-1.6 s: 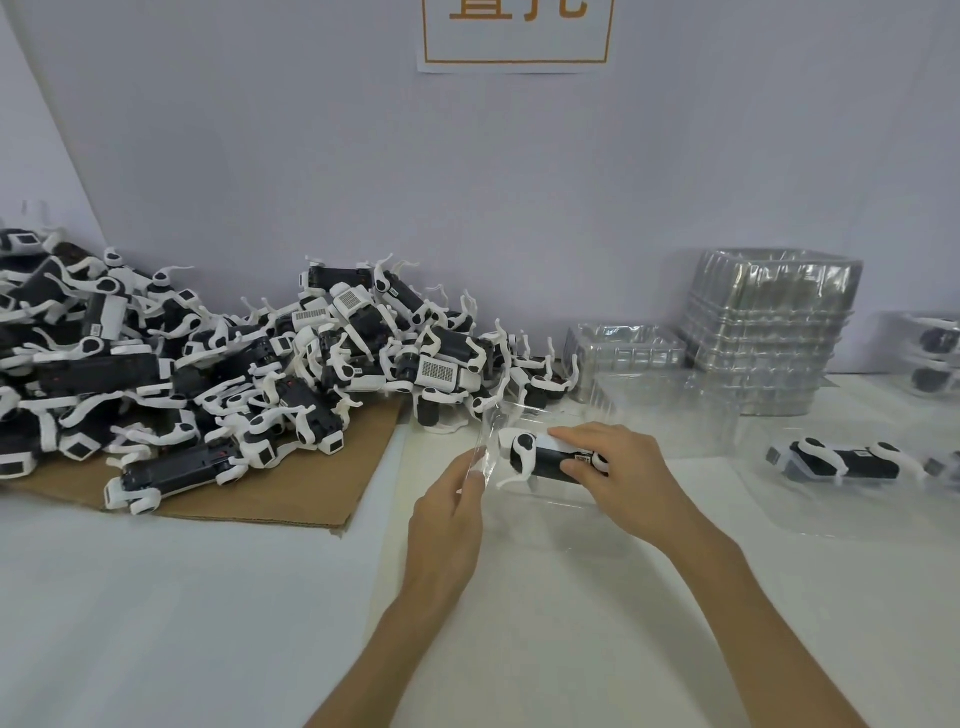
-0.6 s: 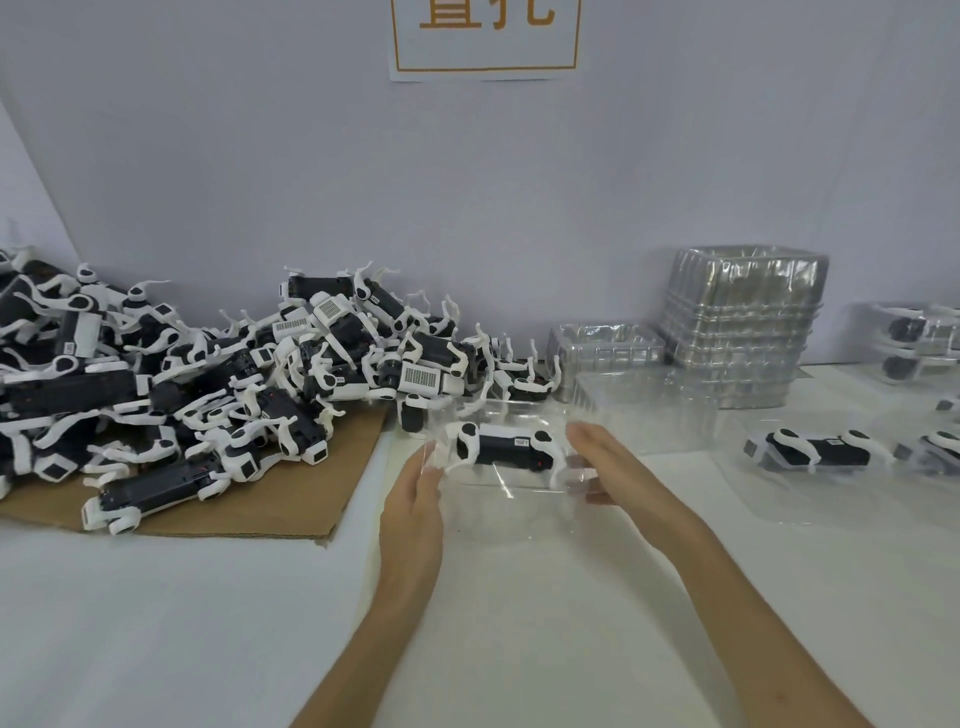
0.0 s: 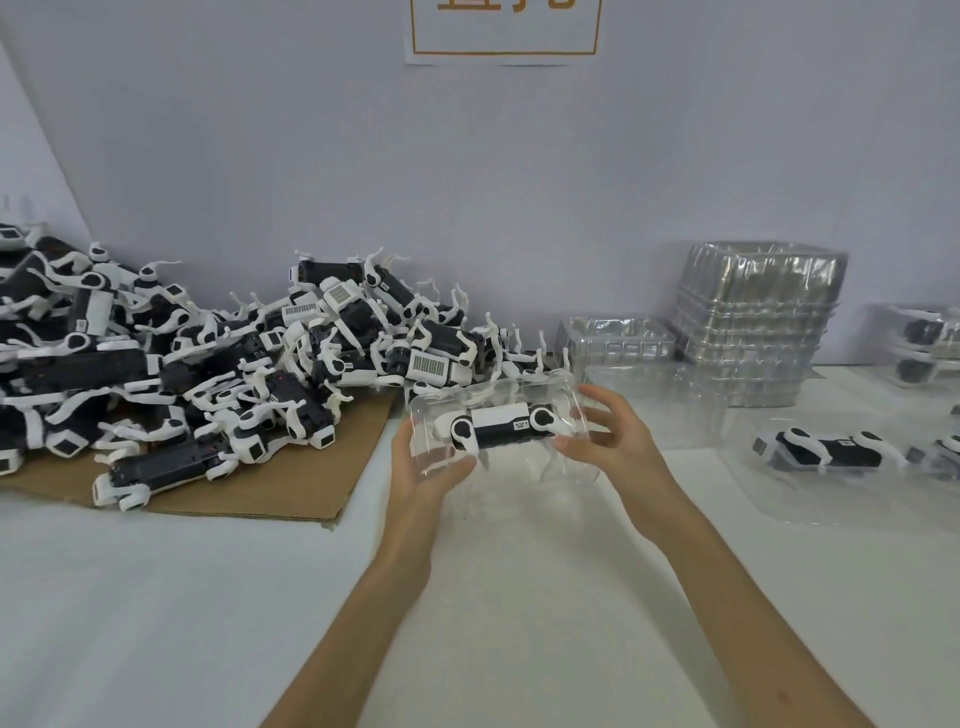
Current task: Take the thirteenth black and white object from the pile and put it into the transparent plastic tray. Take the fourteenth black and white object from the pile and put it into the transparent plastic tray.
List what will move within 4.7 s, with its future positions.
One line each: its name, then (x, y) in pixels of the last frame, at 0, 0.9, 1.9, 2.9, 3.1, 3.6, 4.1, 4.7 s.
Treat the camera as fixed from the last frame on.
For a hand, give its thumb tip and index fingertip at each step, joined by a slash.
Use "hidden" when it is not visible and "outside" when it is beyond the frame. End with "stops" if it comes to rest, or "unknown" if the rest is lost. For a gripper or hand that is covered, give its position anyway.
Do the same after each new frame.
black and white robot dog toy: (502, 426) (537, 473) (789, 452) (819, 450) stops
clear plastic tray: (501, 435) (540, 493) (777, 470) (813, 465) stops
clear plastic tray: (654, 404) (654, 404) (654, 404) (637, 398) (570, 380) (506, 393) (513, 395) (520, 415)
left hand: (478, 460)/(421, 410) (465, 448)/(489, 446) (447, 458)/(465, 455) (470, 482)/(489, 480) (498, 480)/(492, 466) (491, 462)/(495, 459) (503, 463)/(511, 455) (498, 462)/(510, 452)
right hand: (550, 439)/(573, 385) (535, 436)/(530, 397) (701, 456)/(673, 427) (639, 424)/(610, 407) (584, 427)/(557, 392) (527, 460)/(515, 417) (545, 454)/(534, 413) (551, 453)/(534, 417)

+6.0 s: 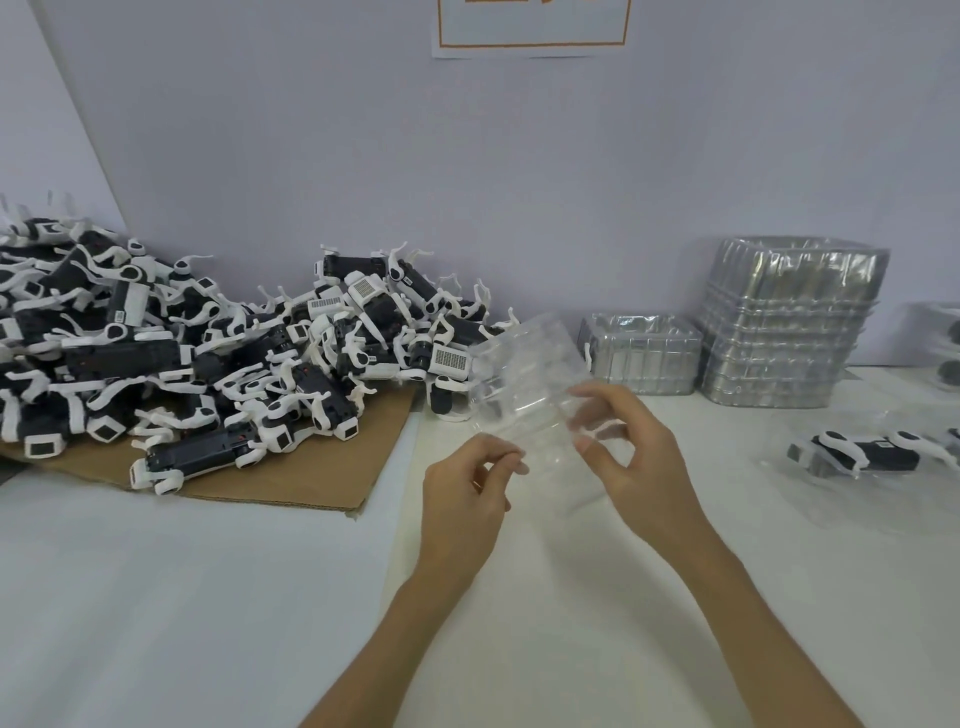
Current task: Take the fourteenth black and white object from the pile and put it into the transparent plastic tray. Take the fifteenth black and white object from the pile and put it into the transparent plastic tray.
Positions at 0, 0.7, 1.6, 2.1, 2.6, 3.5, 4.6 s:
black and white robot dog toy: (502, 391) (502, 391) (502, 391) (502, 391) (502, 391) (498, 394) (531, 405)
clear plastic tray: (540, 411) (622, 388) (576, 465) (557, 510) (557, 510) (545, 512) (563, 527)
clear plastic tray: hidden (508, 424) (444, 422) (495, 368) (661, 305) (663, 401) (663, 401)
left hand: (507, 457)/(521, 460) (475, 443)/(485, 444) (423, 449)/(430, 440) (459, 424)/(457, 422) (513, 469)/(482, 425) (477, 473)/(487, 446) (515, 446)/(492, 408)
right hand: (578, 439)/(567, 396) (625, 423)/(623, 380) (648, 420)/(623, 452) (569, 437)/(572, 384) (669, 376)/(666, 344) (503, 401)/(507, 392) (603, 392)/(568, 391)

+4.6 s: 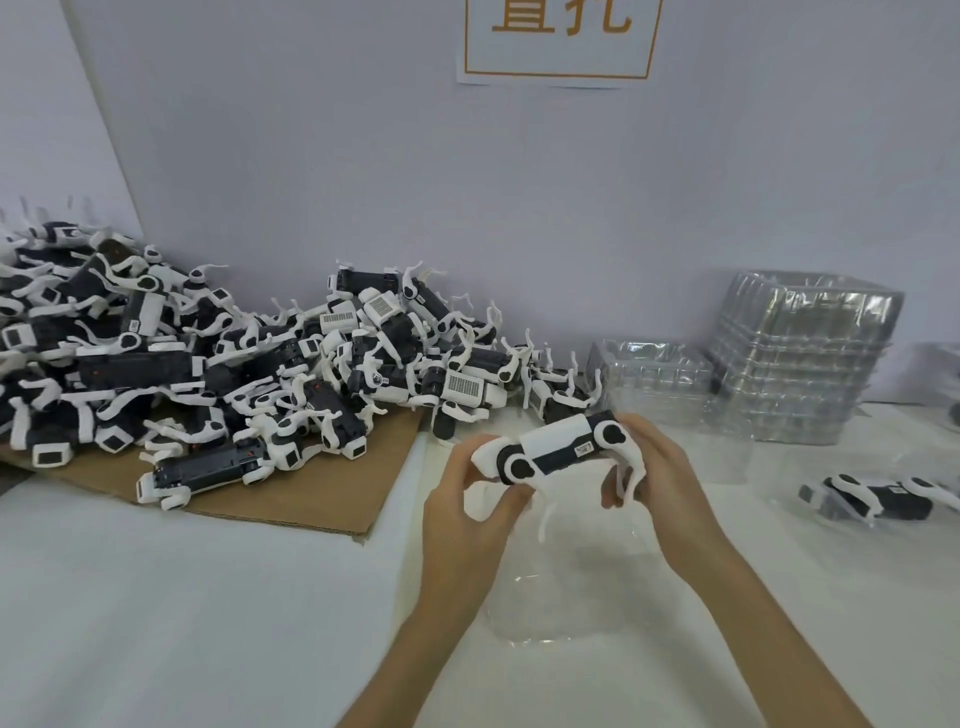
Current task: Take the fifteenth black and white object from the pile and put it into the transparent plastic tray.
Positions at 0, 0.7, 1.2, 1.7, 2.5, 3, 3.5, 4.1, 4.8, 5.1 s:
black and white robot dog toy: (555, 449) (583, 498) (575, 506) (571, 525) (565, 486) (562, 495) (583, 515) (723, 502) (848, 497) (889, 498)
clear plastic tray: (573, 561) (573, 561) (573, 561) (565, 552) (560, 482) (561, 494) (578, 537) (707, 517) (833, 515) (875, 516)
left hand: (532, 484)/(509, 442) (505, 522)/(517, 487) (497, 515)/(524, 495) (510, 500)/(496, 494) (546, 508)/(487, 437) (534, 497)/(473, 444) (513, 491)/(502, 468) (496, 513)/(527, 511) stops
right hand: (619, 429)/(584, 425) (588, 477)/(588, 461) (575, 481)/(576, 473) (582, 465)/(575, 473) (600, 481)/(623, 416) (608, 466)/(620, 443) (628, 472)/(630, 427) (643, 502)/(597, 488) (763, 501)/(727, 474) (801, 503)/(765, 474)

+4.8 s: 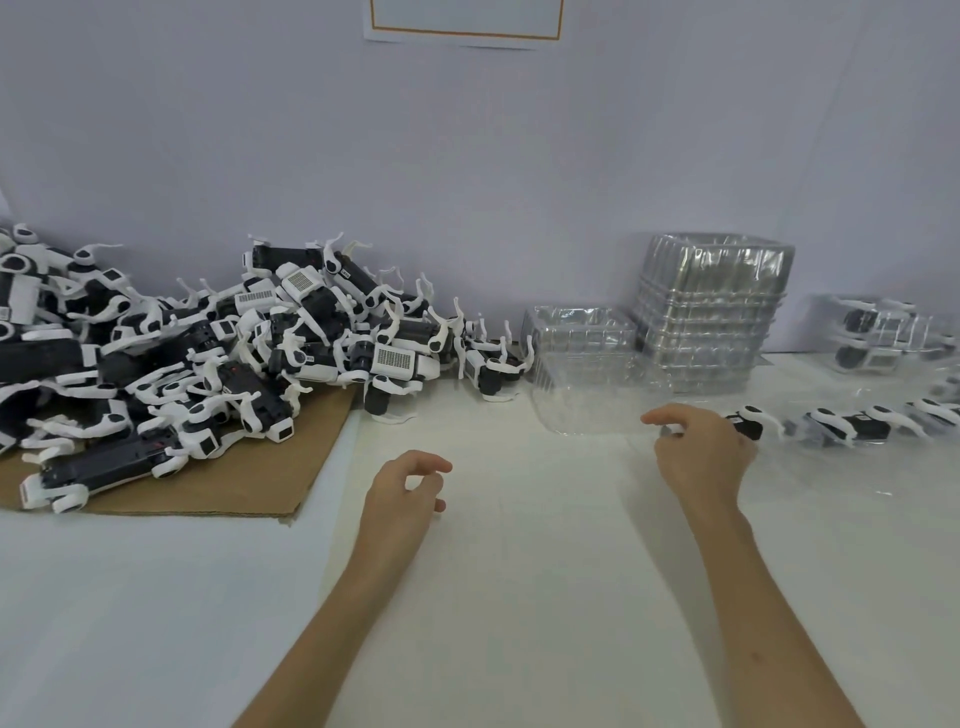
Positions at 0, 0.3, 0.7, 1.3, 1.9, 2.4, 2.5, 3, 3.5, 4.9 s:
black and white robot dog toy: (741, 426) (776, 425) (793, 422) (780, 422) stops
clear plastic tray: (732, 446) (767, 443) (786, 440) (776, 438) stops
clear plastic tray: (600, 392) (600, 392) (600, 392) (596, 394) (501, 387) (461, 405) (461, 404) (464, 404) (437, 415) (482, 474)
left hand: (429, 476)/(452, 470) (430, 476)/(452, 469) (432, 476)/(454, 468) (434, 480)/(457, 474) (469, 478)/(470, 466) (460, 456)/(472, 447) (459, 456)/(470, 451) (458, 453)/(464, 460) (408, 452)/(423, 440) (365, 448)/(359, 427)
right hand: (677, 443)/(645, 421) (710, 441)/(680, 419) (705, 440)/(694, 419) (591, 429)/(589, 380) (529, 415)/(521, 396) (499, 445)/(494, 419) (497, 445)/(492, 423) (525, 422)/(519, 396) (595, 424)/(586, 395) (515, 485)/(489, 469)

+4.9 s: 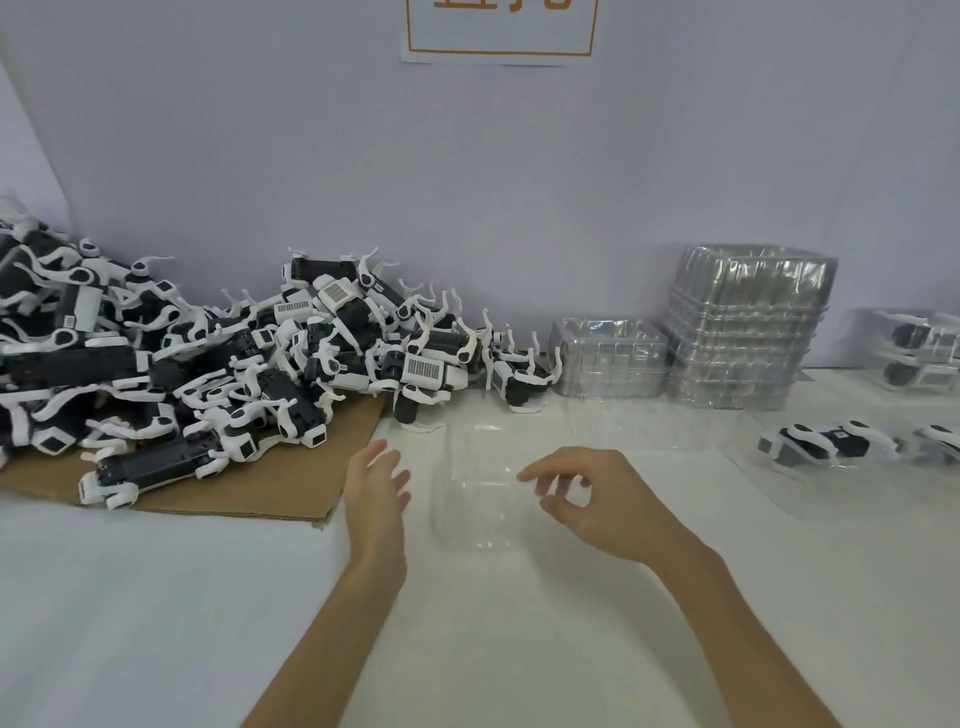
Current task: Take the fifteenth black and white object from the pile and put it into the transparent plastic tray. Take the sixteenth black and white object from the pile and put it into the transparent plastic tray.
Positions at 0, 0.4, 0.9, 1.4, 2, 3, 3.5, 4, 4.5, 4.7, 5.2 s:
black and white robot dog toy: (442, 342) (442, 342) (448, 342) (491, 308) (616, 383) (540, 478) (526, 458) (510, 435) (526, 474) (527, 476) (667, 446)
clear plastic tray: (510, 486) (543, 509) (527, 510) (541, 508) (544, 510) (541, 511) (528, 470) (509, 444) (527, 499) (531, 501) (656, 467)
left hand: (395, 456)/(390, 436) (485, 487)/(468, 430) (482, 486)/(470, 428) (479, 485)/(468, 428) (473, 470)/(470, 429) (493, 475)/(479, 470) (465, 456)/(437, 406) (488, 467)/(416, 396) (466, 463)/(450, 432) (454, 456)/(458, 440) (467, 461)/(497, 461)
right hand: (543, 499)/(517, 481) (509, 385)/(503, 351) (480, 370)/(465, 335) (518, 299)/(506, 299) (614, 401)/(633, 395) (552, 468)/(558, 460) (593, 415)/(573, 415) (564, 436)/(587, 388) (577, 443)/(584, 409) (520, 465)/(512, 437) (609, 467)/(579, 455)

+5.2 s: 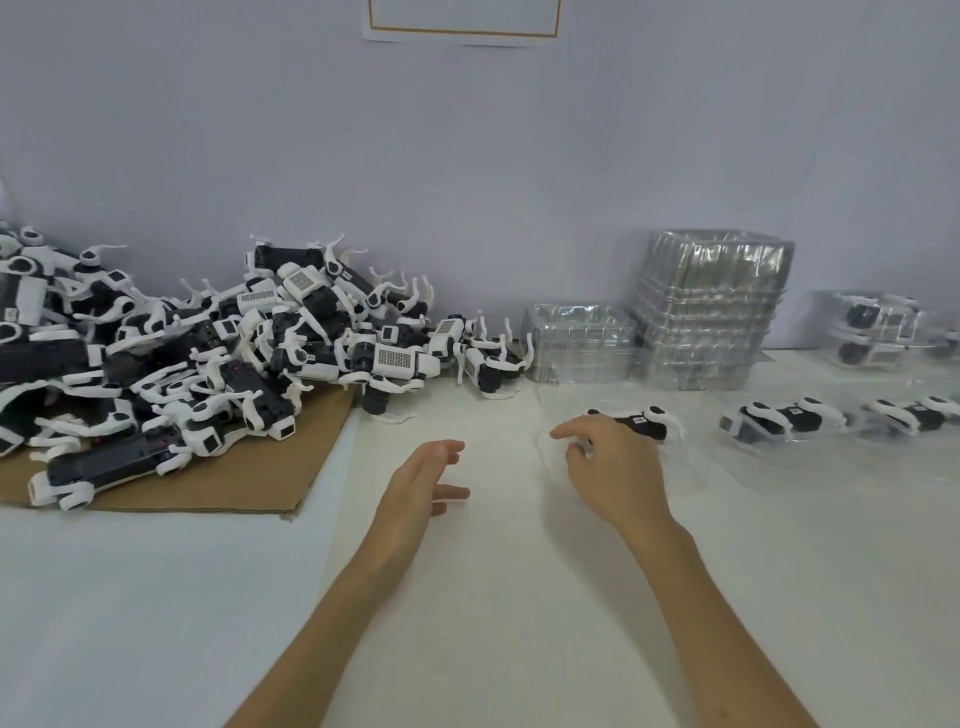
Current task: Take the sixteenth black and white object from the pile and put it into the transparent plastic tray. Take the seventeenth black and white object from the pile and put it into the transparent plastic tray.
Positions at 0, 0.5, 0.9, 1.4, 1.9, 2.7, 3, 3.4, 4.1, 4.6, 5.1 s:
black and white robot dog toy: (633, 426) (713, 420) (702, 421) stops
clear plastic tray: (624, 447) (703, 439) stops
clear plastic tray: (600, 393) (600, 393) (600, 393) (587, 361) (454, 472) (478, 498) (474, 499) (440, 482) (486, 507) stops
black and white robot dog toy: (394, 359) (394, 359) (394, 359) (394, 359) (394, 359) (394, 359) (394, 359) (392, 359) (520, 348) (494, 373) (490, 400)
left hand: (437, 447)/(467, 446) (440, 448)/(465, 447) (439, 454)/(466, 454) (436, 453)/(460, 454) (393, 424)/(385, 423) (416, 476)/(412, 422) (419, 476)/(414, 421) (421, 470)/(414, 418) (416, 432)/(408, 400) (455, 430)/(437, 369) (501, 482)/(467, 374)
right hand: (578, 448)/(549, 438) (674, 447)/(647, 423) (646, 401)/(633, 361) (596, 376)/(573, 374) (482, 507)/(449, 466) (547, 442)/(533, 433) (498, 385)/(492, 369) (419, 398)/(416, 346) (560, 343)/(534, 345) (545, 367)/(540, 348) (463, 455)/(475, 364)

